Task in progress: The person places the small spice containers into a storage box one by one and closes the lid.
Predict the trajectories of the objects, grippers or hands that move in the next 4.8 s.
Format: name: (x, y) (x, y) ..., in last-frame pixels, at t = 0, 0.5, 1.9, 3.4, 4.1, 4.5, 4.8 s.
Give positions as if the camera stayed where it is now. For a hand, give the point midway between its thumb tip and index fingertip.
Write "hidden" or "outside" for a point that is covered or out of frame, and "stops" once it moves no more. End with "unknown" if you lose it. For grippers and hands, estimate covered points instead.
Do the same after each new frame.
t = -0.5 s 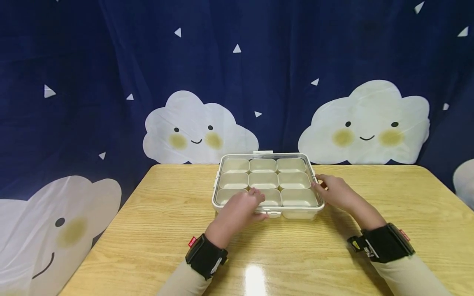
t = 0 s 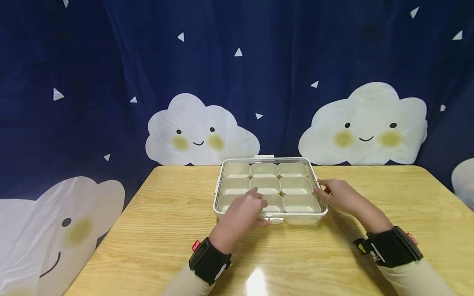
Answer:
white storage box with clear lid and small containers inside: (269, 191) (271, 200) (270, 205) stops
left hand: (269, 216) (273, 225) (275, 230) stops
right hand: (316, 187) (321, 197) unknown

